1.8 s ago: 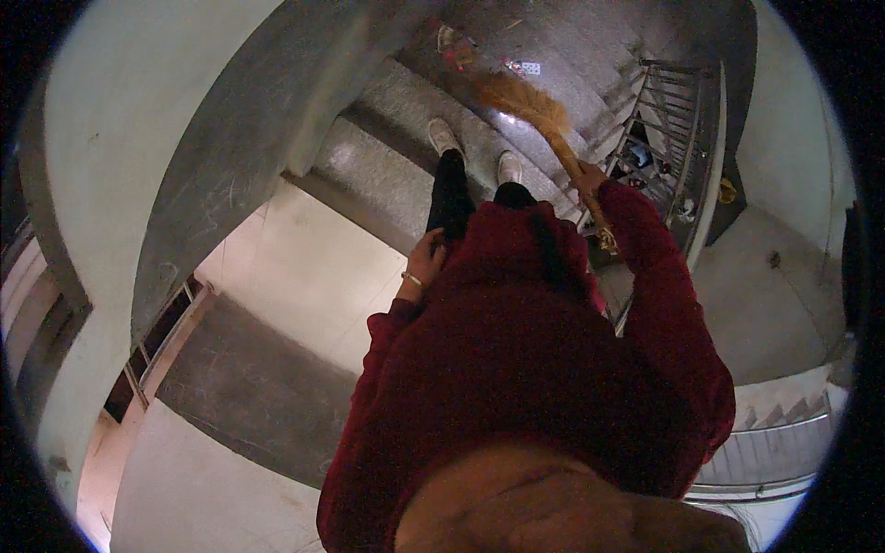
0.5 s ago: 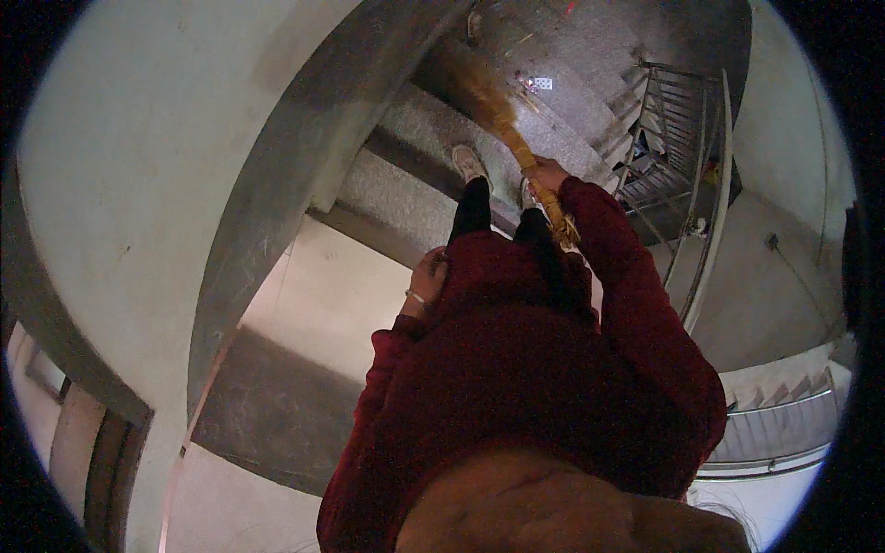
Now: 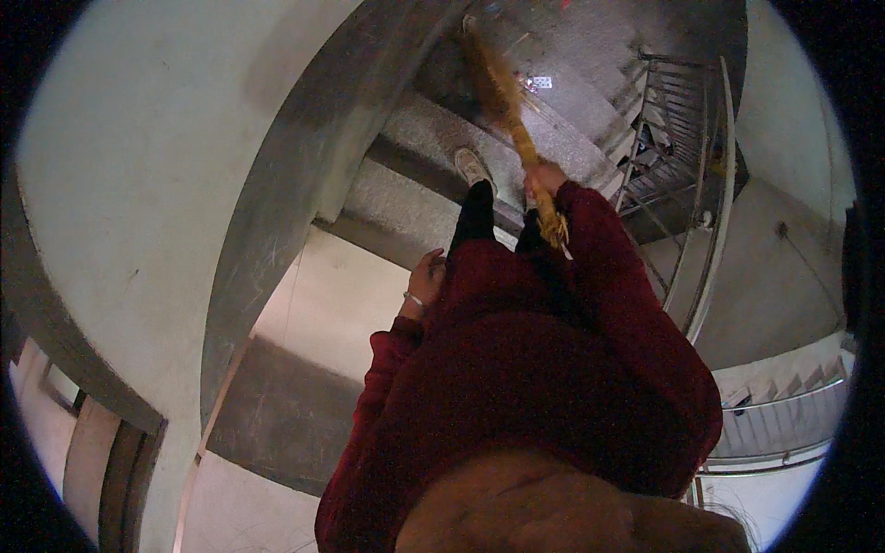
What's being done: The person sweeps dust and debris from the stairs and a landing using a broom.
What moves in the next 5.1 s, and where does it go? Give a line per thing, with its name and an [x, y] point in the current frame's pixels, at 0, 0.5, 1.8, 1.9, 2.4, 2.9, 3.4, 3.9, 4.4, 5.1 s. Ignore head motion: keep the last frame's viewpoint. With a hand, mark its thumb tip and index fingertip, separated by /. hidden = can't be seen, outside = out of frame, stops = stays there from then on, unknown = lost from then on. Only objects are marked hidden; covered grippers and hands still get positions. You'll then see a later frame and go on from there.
straw hand broom: [514, 127] [549, 117] [584, 156] [594, 152] [627, 196] [553, 116] [521, 142] [518, 137] [533, 126] [603, 188]
left hand: [441, 266]/[440, 249] [447, 270]/[447, 254] [473, 276]/[472, 259] [470, 275]/[469, 258] [475, 273]/[475, 257] [470, 274]/[469, 256] [462, 271]/[462, 254] [460, 266]/[460, 251] [448, 259]/[448, 245] [492, 263]/[494, 246]
right hand: [530, 164]/[528, 171] [560, 158]/[559, 155] [595, 191]/[594, 188] [596, 186]/[597, 182] [651, 239]/[648, 220] [581, 159]/[575, 140] [540, 173]/[543, 164] [533, 174]/[533, 163] [537, 171]/[537, 165] [608, 231]/[610, 214]

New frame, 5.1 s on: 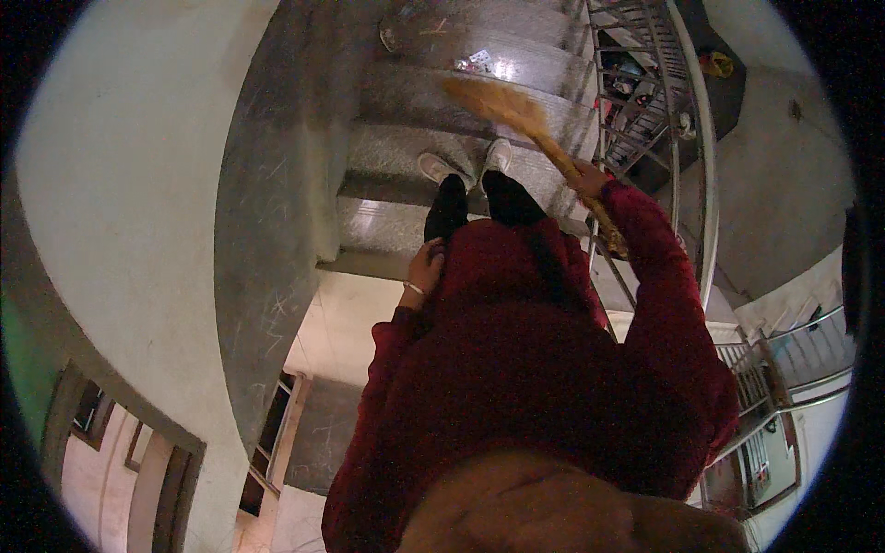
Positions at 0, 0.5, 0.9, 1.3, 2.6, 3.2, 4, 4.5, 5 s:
straw hand broom: [539, 135] [594, 121] [591, 114] [611, 70] [473, 16] [437, 44] [440, 57] [453, 34] [468, 35]
left hand: [437, 256]/[436, 239] [452, 238]/[450, 220] [452, 215]/[449, 197] [437, 161]/[436, 147] [439, 156]/[436, 146] [411, 147]/[409, 136] [349, 133]/[352, 125] [347, 125]/[349, 119] [341, 124]/[345, 118]
right hand: [564, 177]/[560, 158] [608, 174]/[612, 155] [607, 160]/[612, 153] [639, 109]/[640, 102] [511, 44]/[497, 28] [460, 71]/[462, 64] [434, 91]/[443, 84] [448, 58]/[457, 55] [467, 63]/[475, 62]

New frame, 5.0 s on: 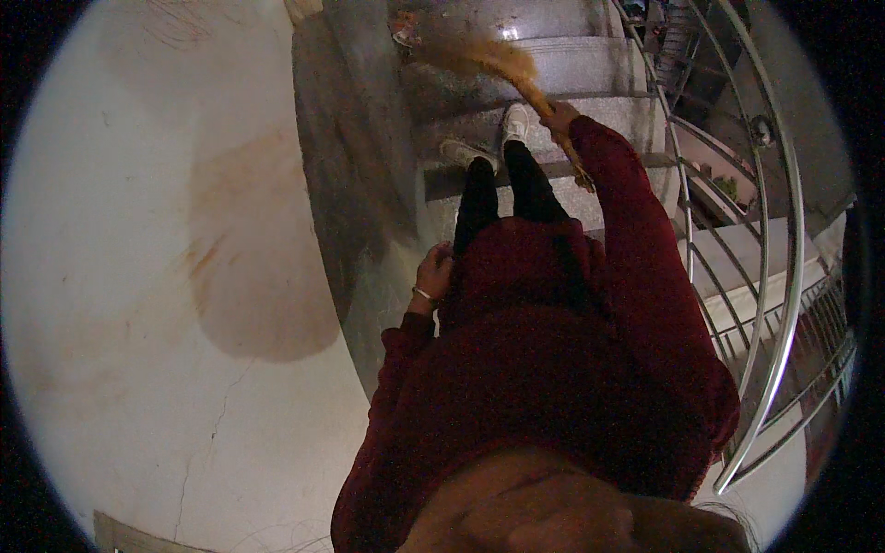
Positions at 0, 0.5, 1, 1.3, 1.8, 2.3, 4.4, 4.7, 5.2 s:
straw hand broom: [528, 88] [564, 72] [463, 89] [468, 79] [488, 96] [530, 103] [601, 99] [616, 105] [652, 14]
left hand: [449, 255]/[449, 243] [459, 248]/[456, 231] [460, 249]/[456, 232] [463, 242]/[460, 232] [471, 231]/[467, 222] [481, 226]/[478, 220] [470, 141]/[469, 125] [446, 114]/[442, 98] [445, 161]/[442, 149]
right hand: [543, 126]/[548, 118] [639, 118]/[622, 97] [514, 107]/[507, 102] [512, 109]/[501, 89] [512, 125]/[515, 115] [562, 131]/[561, 123] [612, 157]/[621, 151] [634, 162]/[640, 157] [716, 79]/[709, 52]

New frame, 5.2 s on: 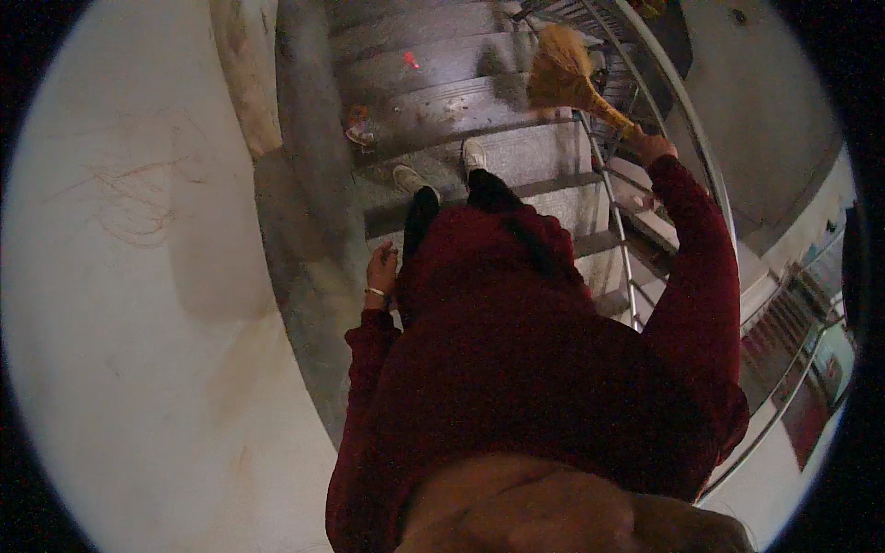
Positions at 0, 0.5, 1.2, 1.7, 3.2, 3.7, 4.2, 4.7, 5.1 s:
straw hand broom: [586, 98] [521, 96] [456, 107] [431, 113] [417, 126] [417, 117] [484, 95] [381, 127] [421, 126]
left hand: [390, 254]/[388, 242] [433, 275]/[429, 263] [400, 262]/[396, 251] [383, 261]/[382, 250] [379, 263]/[379, 255] [375, 259]/[374, 250] [382, 258]/[379, 246] [382, 264]/[380, 259] [379, 259]/[376, 252]
right hand: [645, 150]/[639, 126] [546, 109]/[544, 100] [522, 139]/[505, 120] [487, 149]/[478, 130] [451, 167]/[452, 164] [440, 147]/[445, 141] [529, 120]/[526, 112] [416, 142]/[419, 135] [449, 154]/[458, 151]

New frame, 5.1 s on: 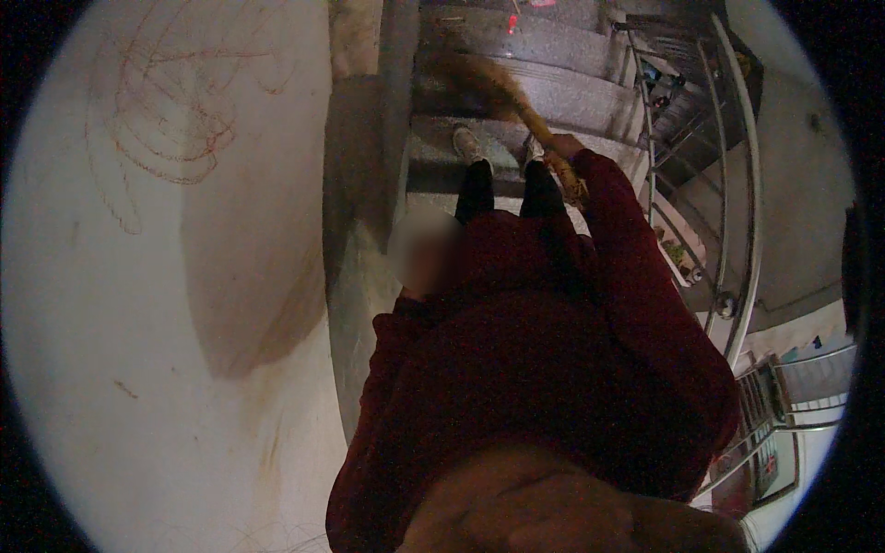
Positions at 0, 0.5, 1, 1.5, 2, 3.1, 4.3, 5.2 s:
straw hand broom: [520, 106] [562, 123] [568, 135] [631, 145] [620, 120] [506, 105] [615, 106] [661, 71]
left hand: [444, 244]/[440, 231] [454, 239]/[451, 224] [456, 236]/[456, 222] [456, 238]/[455, 224] [456, 239]/[453, 225] [453, 241]/[451, 228] [479, 182]/[480, 168] [433, 111]/[433, 106]
right hand: [540, 149]/[547, 148] [579, 166]/[586, 166] [578, 173]/[586, 172] [649, 197]/[652, 178] [630, 171]/[635, 153] [525, 146]/[528, 136] [633, 179]/[639, 161] [695, 114]/[697, 112]

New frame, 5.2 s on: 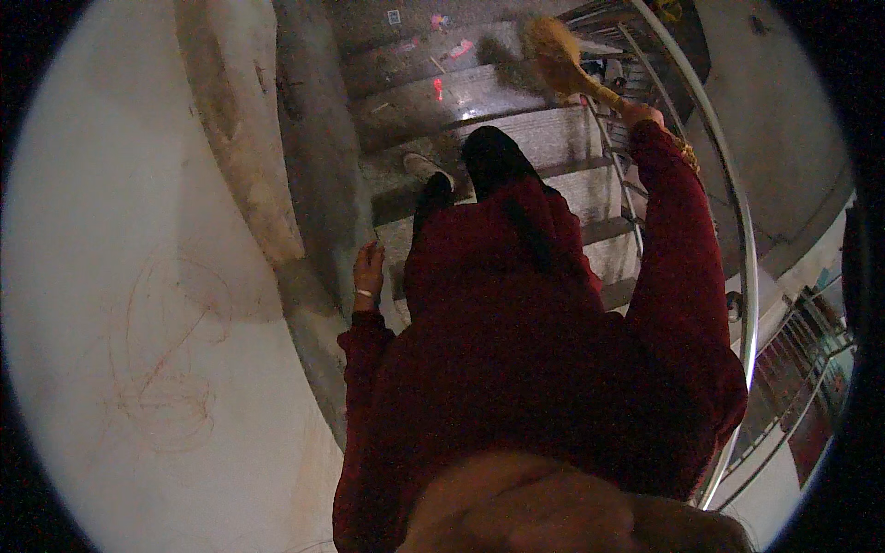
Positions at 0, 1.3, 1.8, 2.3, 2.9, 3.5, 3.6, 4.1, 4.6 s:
straw hand broom: [582, 83] [455, 82] [457, 89] [440, 100] [420, 121] [426, 118] [422, 121] [438, 93] [448, 93]
left hand: [375, 249]/[374, 240] [427, 250]/[421, 237] [420, 244]/[416, 233] [410, 249]/[404, 234] [398, 255]/[394, 243] [387, 258]/[388, 249] [386, 256]/[386, 246] [391, 256]/[388, 248] [403, 258]/[397, 245]
right hand: [634, 114]/[635, 109] [508, 98]/[492, 82] [519, 114]/[507, 96] [492, 129]/[476, 109] [440, 151]/[446, 147] [444, 141]/[448, 138] [451, 151]/[455, 152] [456, 122]/[462, 123] [476, 124]/[483, 127]

